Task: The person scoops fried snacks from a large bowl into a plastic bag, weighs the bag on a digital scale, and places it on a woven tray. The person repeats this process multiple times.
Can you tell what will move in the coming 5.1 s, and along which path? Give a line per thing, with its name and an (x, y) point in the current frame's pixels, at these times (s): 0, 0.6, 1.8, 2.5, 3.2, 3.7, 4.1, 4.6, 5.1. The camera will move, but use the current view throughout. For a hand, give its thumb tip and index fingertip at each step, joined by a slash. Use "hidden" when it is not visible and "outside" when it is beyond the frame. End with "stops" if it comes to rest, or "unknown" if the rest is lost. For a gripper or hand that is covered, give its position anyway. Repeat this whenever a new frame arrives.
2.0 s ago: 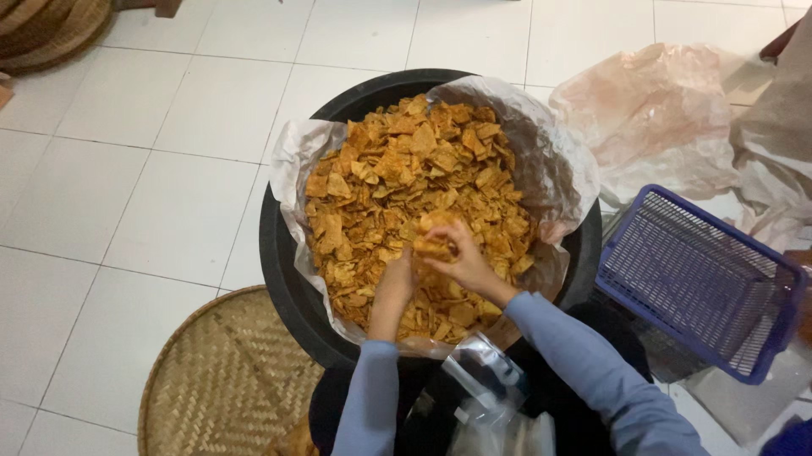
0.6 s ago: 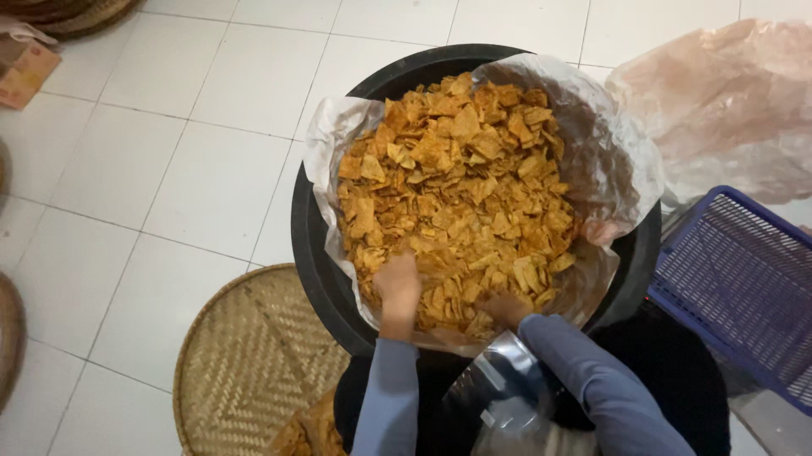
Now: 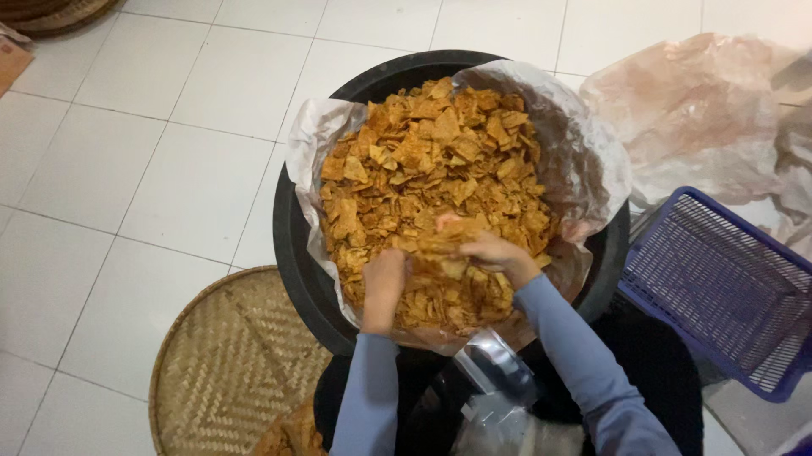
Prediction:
clear plastic snack bag: (429, 270) (429, 259) (433, 253) (443, 262) (436, 255) (432, 273) (431, 267) (437, 278) (476, 304)
left hand: (404, 269)/(404, 272) (401, 268)/(403, 266) (415, 261)/(415, 259) (415, 281)/(415, 273) (412, 275)/(414, 272) (404, 276)/(406, 275) (402, 276)/(403, 274) (418, 282)/(420, 281) (475, 308)/(476, 300)
right hand: (453, 256)/(438, 237) (448, 245)/(436, 217) (437, 319)/(433, 306) (489, 273)/(485, 256) (465, 237)/(456, 223) (439, 319)/(436, 300) (440, 272)/(447, 267) (455, 279)/(441, 259) (504, 272)/(511, 271)

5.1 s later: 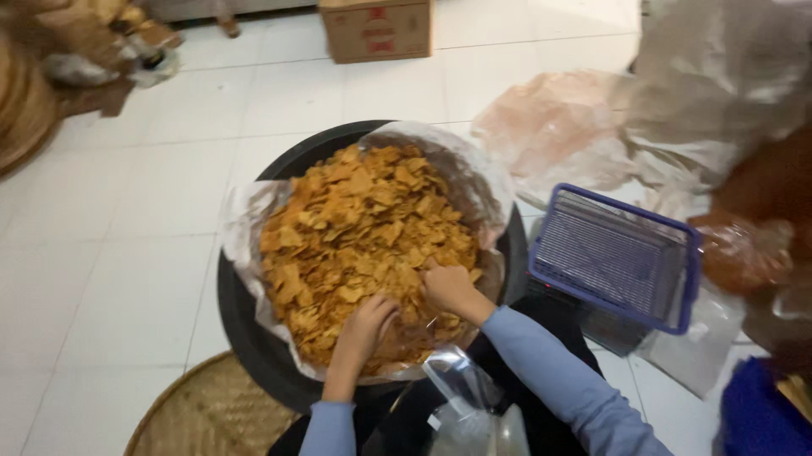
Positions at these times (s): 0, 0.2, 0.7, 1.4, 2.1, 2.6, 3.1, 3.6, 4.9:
clear plastic snack bag: (412, 323) (442, 288) (603, 255) (589, 284) (595, 281) (591, 280) (591, 280) (591, 280) (605, 281)
left hand: (395, 315)/(395, 308) (405, 313)/(402, 289) (417, 351)/(411, 334) (441, 363)/(423, 352) (431, 362)/(419, 358) (402, 351)/(394, 351) (410, 341)/(405, 344) (406, 347)/(397, 347) (413, 355)/(407, 345)
right hand: (422, 285)/(428, 283) (465, 258)/(466, 254) (644, 256)/(645, 245) (617, 297)/(628, 302) (633, 282)/(640, 275) (421, 267)/(426, 262) (440, 289)/(442, 287) (431, 295)/(437, 286) (604, 311)/(606, 297)

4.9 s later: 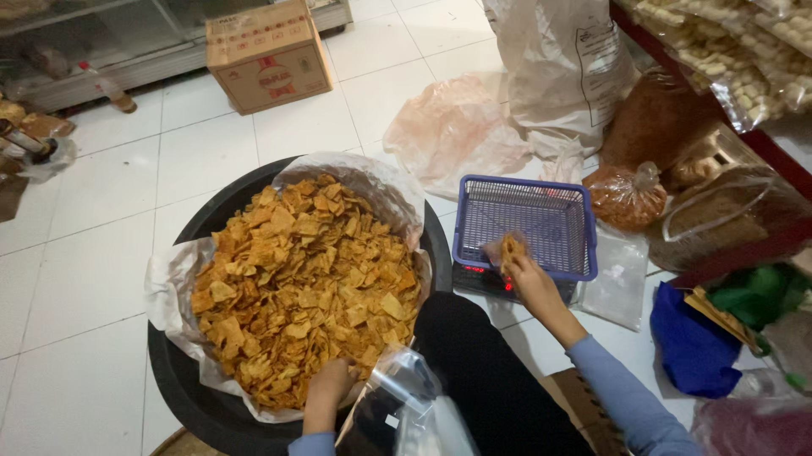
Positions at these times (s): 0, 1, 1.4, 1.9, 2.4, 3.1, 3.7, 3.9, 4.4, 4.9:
clear plastic snack bag: (507, 252) (509, 254) (509, 254) (509, 254) (507, 255) (387, 270) (339, 345) (344, 341) (344, 357) (335, 365)
left hand: (359, 372)/(353, 365) (362, 374)/(355, 367) (361, 374)/(355, 366) (363, 373)/(356, 364) (362, 374)/(355, 368) (340, 327)/(342, 328) (319, 342)/(323, 356) (327, 345)/(334, 361) (332, 351)/(333, 362) (317, 353)/(317, 355)
right hand: (512, 278)/(510, 266) (541, 287)/(542, 274) (536, 286)/(536, 280) (522, 281)/(528, 284) (523, 259)/(530, 264) (398, 239)/(401, 244) (355, 315)/(362, 312) (359, 311)/(359, 305) (351, 338)/(353, 332) (342, 355)/(345, 351)

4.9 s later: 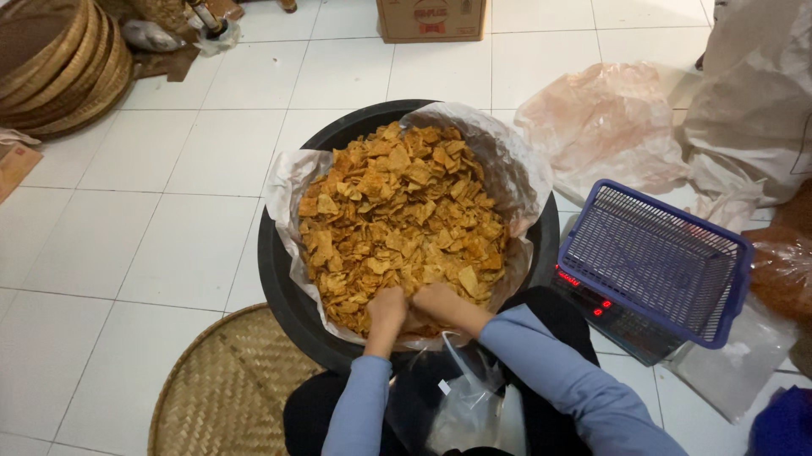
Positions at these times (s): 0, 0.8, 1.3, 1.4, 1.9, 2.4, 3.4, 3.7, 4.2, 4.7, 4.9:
clear plastic snack bag: (414, 317) (227, 372) outside stops
clear plastic snack bag: hidden (408, 399) (408, 399) (408, 399) (408, 399) (406, 390) hidden hidden hidden (450, 308) (454, 309)
left hand: (397, 297)/(396, 299) (167, 406)/(167, 419) outside outside (311, 439)/(301, 424) (381, 375)/(381, 380) (455, 252)/(460, 256) (453, 256)/(458, 258) (447, 259)/(451, 257) (443, 269)/(446, 263) (437, 272)/(440, 264)
right hand: (421, 310)/(425, 307) (488, 219)/(489, 208) (482, 245)/(481, 235) (479, 255)/(478, 243) (467, 265)/(465, 253) (454, 272)/(447, 260) (471, 263)/(467, 253) (470, 264)/(468, 255) (469, 264)/(465, 259) (469, 266)/(466, 256) (471, 266)/(472, 255)

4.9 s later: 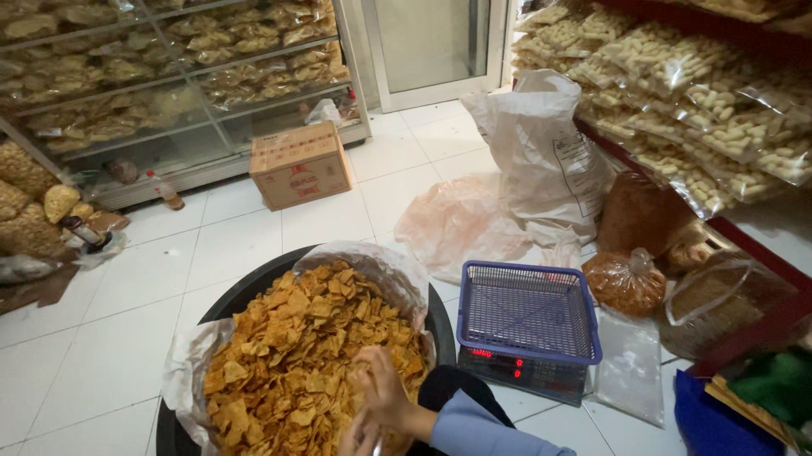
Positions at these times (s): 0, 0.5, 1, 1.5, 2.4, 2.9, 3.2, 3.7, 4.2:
clear plastic snack bag: (374, 424) (292, 407) (311, 422) (305, 417) (269, 429) (269, 422) (271, 426) (282, 425) (296, 427)
left hand: (355, 395)/(357, 387) (332, 418)/(333, 405) (369, 440)/(375, 411) (264, 415)/(266, 400) (232, 410)/(237, 404) (229, 408)/(234, 401) (231, 411)/(236, 405) (243, 410)/(246, 401) (249, 408)/(251, 401)
right hand: (359, 373)/(358, 363) (344, 436)/(340, 430) (357, 450)/(338, 443) (347, 406)/(335, 380) outside outside outside/(271, 441) outside/(274, 455) outside

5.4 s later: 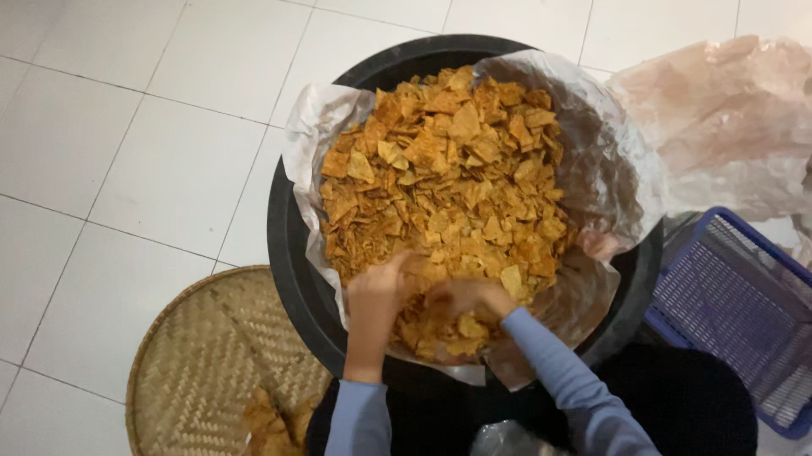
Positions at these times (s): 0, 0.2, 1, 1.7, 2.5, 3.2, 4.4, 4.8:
clear plastic snack bag: (419, 291) (417, 291) (447, 293) (418, 284) (450, 287) (441, 283) (436, 291) (443, 287)
handful of fried chips: hidden hidden (487, 309) (450, 261) (458, 272) hidden hidden hidden
handful of fried chips: hidden hidden hidden hidden hidden hidden (479, 252) (453, 262)
left hand: (396, 273)/(406, 254) (390, 281)/(402, 266) (427, 274)/(428, 268) (422, 265)/(424, 250) (430, 263)/(434, 251) (417, 279)/(413, 254) (443, 297)/(415, 248) (449, 293)/(416, 248)
right hand: (439, 326)/(426, 308) (433, 285)/(440, 256) (474, 304)/(464, 289) (458, 283)/(459, 257) (484, 305)/(462, 288) (459, 256)/(473, 231) (476, 266)/(478, 229) (443, 281)/(449, 245)

